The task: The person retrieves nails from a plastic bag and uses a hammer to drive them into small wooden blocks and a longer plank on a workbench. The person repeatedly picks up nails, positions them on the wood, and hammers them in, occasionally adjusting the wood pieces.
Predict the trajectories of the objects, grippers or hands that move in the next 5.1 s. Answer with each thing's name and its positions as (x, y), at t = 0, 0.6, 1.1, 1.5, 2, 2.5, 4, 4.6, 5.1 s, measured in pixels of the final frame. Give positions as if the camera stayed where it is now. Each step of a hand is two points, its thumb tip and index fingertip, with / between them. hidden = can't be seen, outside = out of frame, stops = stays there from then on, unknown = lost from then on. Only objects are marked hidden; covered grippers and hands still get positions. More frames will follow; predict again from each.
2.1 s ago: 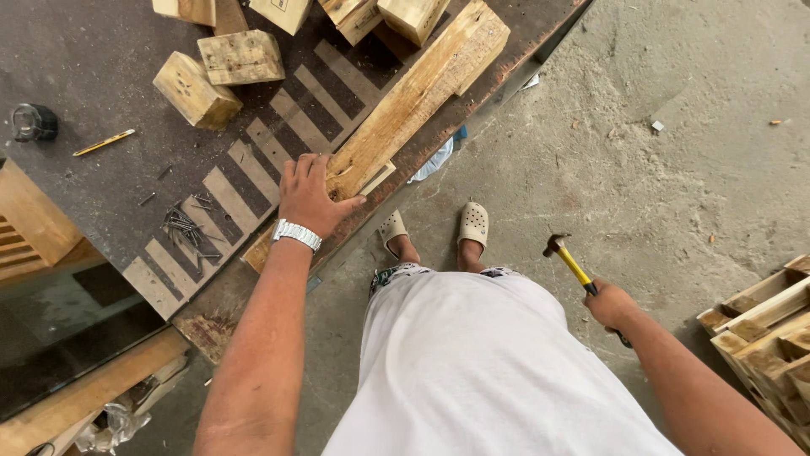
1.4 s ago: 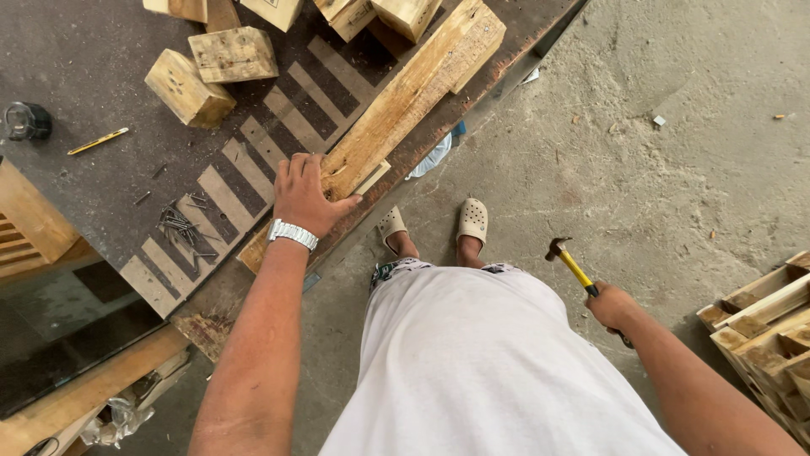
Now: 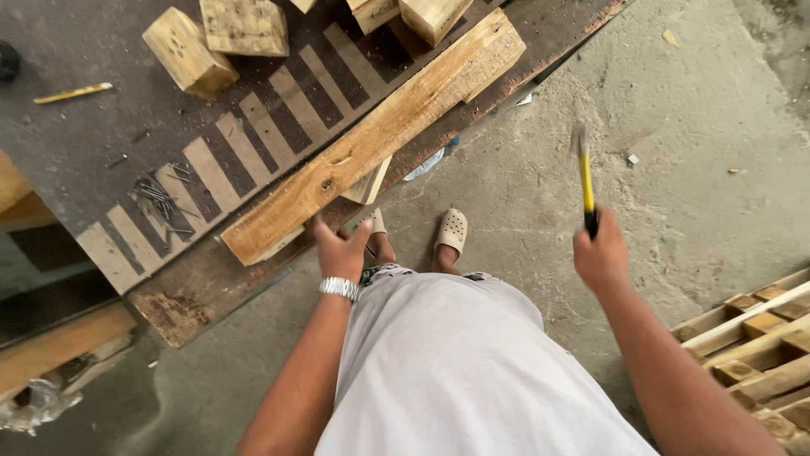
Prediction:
claw hammer with yellow and black handle: (589, 196) (546, 47) (542, 41) (542, 41) (542, 41) (542, 41) (542, 41) (542, 41) (590, 126)
long pale wooden plank with a knot and end blocks: (373, 137) (390, 160) (376, 153) (372, 150) (372, 150) (372, 150) (366, 154) (362, 156) (350, 163)
small pale wooden block: (368, 182) (374, 209) (389, 213) (406, 235) (406, 191) (388, 188) (375, 187) (371, 184) (367, 180)
left hand: (366, 222)/(335, 212) (393, 220)/(357, 213) (394, 244)/(364, 206) (402, 270)/(398, 217) (402, 227)/(392, 203) (383, 222)/(363, 199) (369, 196)/(331, 151) (369, 194)/(330, 148) (289, 188)/(286, 177)
right hand: (583, 227)/(594, 207) (528, 111)/(558, 42) (463, 108)/(481, 25) (428, 256)/(403, 181) (412, 212)/(435, 170) (388, 223)/(427, 170) (363, 204)/(392, 162) (373, 208)/(412, 153) unknown

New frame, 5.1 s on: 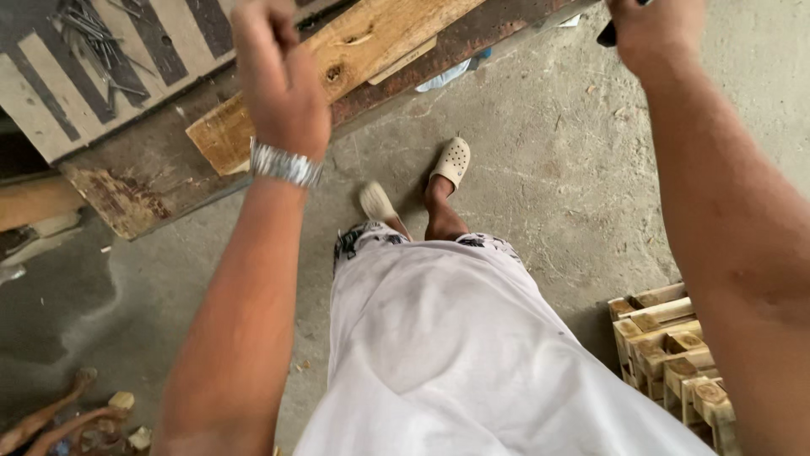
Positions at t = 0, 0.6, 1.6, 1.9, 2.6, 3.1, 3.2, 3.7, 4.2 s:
claw hammer with yellow and black handle: (702, 44) (698, 162) (320, 347) (348, 406) (320, 350) (318, 363) (317, 373) (290, 363) (274, 351)
long pale wooden plank with a knot and end blocks: (386, 25) (386, 25) (386, 25) (397, 9) (404, 6) (413, 6) (412, 6) (426, 1) (425, 6)
left hand: (292, 42)/(289, 23) (323, 329)/(327, 321) (315, 330)/(328, 331) (340, 386)/(352, 385) (318, 339)/(330, 340) (317, 351)/(330, 353) (317, 359)/(330, 360) (293, 353)/(307, 353) (281, 343)/(297, 346)

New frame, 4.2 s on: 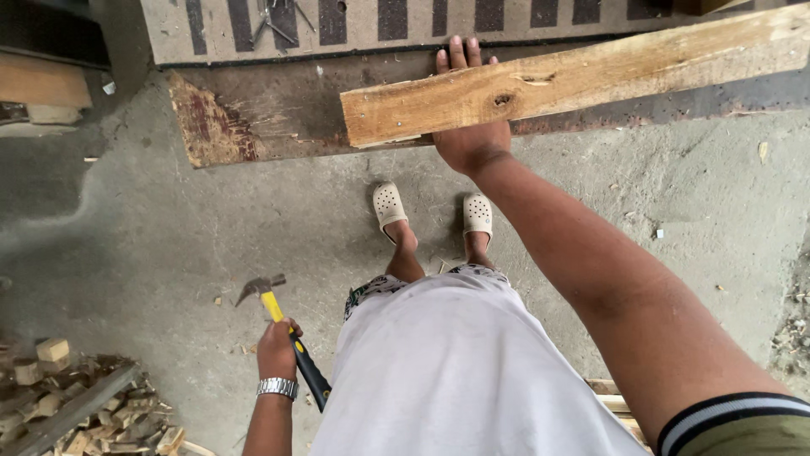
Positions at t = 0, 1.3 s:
claw hammer with yellow and black handle: (283, 327) (658, 236)
left hand: (284, 320)/(297, 329) (565, 81)/(566, 74)
right hand: (433, 101)/(447, 51) (637, 272)/(632, 248)

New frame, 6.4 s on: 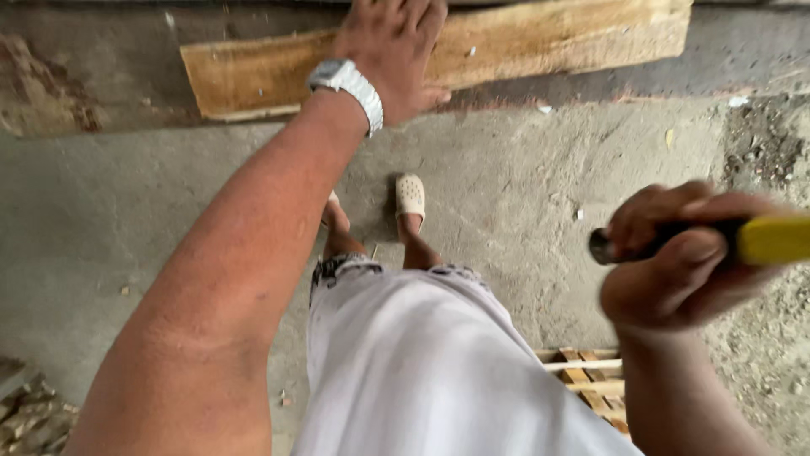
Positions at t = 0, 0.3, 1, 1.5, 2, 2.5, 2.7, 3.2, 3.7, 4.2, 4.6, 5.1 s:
claw hammer with yellow and black handle: (766, 241) (730, 212) (557, 148) (503, 155) (482, 166) (427, 209) (426, 217) (439, 199) (457, 233) (446, 171) (450, 179) (480, 194)
long pale wooden plank with a knot and end blocks: (443, 53) (444, 54) (448, 55) (450, 55) (452, 53) (430, 60) (429, 60) (424, 60) (437, 61) stops
steel nail: hidden hidden hidden hidden hidden hidden hidden hidden hidden (409, 157) (419, 112) (431, 54)
right hand: (638, 204)/(632, 197) (592, 178)/(591, 177) (537, 162)/(553, 163) (497, 182)/(511, 186) (467, 187)/(480, 195) (425, 219)/(411, 233) (418, 219)/(403, 236) (434, 201)/(419, 214) (437, 244)/(434, 257) (386, 202)/(409, 200) (392, 213)/(415, 204) (444, 221)/(455, 229)

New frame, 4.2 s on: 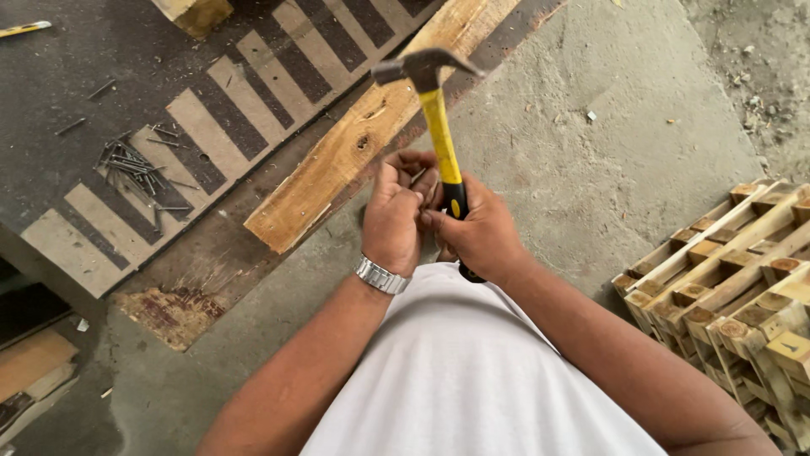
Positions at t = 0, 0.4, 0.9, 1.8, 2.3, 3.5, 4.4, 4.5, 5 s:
claw hammer with yellow and black handle: (448, 167) (455, 170) (482, 164) (470, 169) (461, 175) (583, 181) (525, 154) (665, 189) (619, 215)
steel nail: (418, 177) (402, 145) (383, 105) (389, 112) hidden (397, 112) stops
left hand: (419, 192)/(418, 157) (420, 227)/(426, 214) (391, 106)/(388, 107) (393, 115)/(391, 110) (395, 119)/(392, 116) (396, 157)/(339, 104) (395, 149)/(345, 111) (396, 150)/(347, 112) (386, 151)/(351, 115)
right hand: (425, 216)/(439, 204) (434, 222)/(444, 204) (473, 200)/(484, 200) (469, 197)/(476, 180) (468, 195)/(481, 189) (519, 214)/(520, 207) (510, 190)/(513, 194) (560, 198)/(552, 193) (531, 204)/(540, 202)

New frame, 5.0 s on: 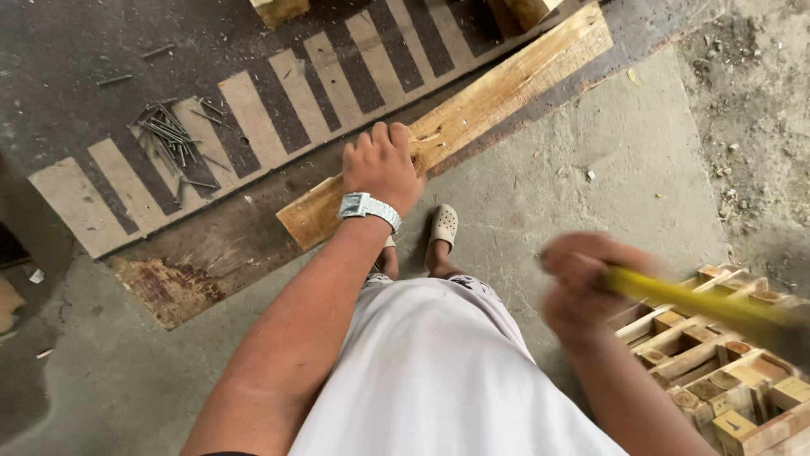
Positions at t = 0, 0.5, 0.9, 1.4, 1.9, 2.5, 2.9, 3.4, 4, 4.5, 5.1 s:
claw hammer with yellow and black handle: (645, 288) (501, 214) (551, 244) (495, 214) (507, 213) (517, 188) (596, 108) (525, 75) (534, 85) (532, 96) (524, 85)
long pale wooden plank with a knot and end blocks: (445, 128) (445, 128) (447, 126) (446, 125) (446, 126) (445, 128) (434, 133) (302, 212) outside outside hidden
small pale wooden block: hidden hidden hidden hidden hidden hidden hidden (331, 228) outside outside hidden
left hand: (421, 174)/(397, 134) (410, 168)/(396, 136) (403, 161)/(395, 135) (404, 160)/(396, 131) (406, 166)/(396, 132) (407, 170)/(393, 133) (396, 190)/(373, 149) (310, 292)/(250, 275) outside outside outside
right hand: (565, 260)/(572, 259) (496, 228)/(507, 223) (520, 242)/(531, 243) (502, 231)/(511, 229) (503, 239)/(515, 234) (521, 214)/(530, 209) (588, 144)/(603, 123) (506, 104)/(518, 104) (517, 115)/(533, 109) (517, 126)/(533, 117) (509, 116)/(524, 110)

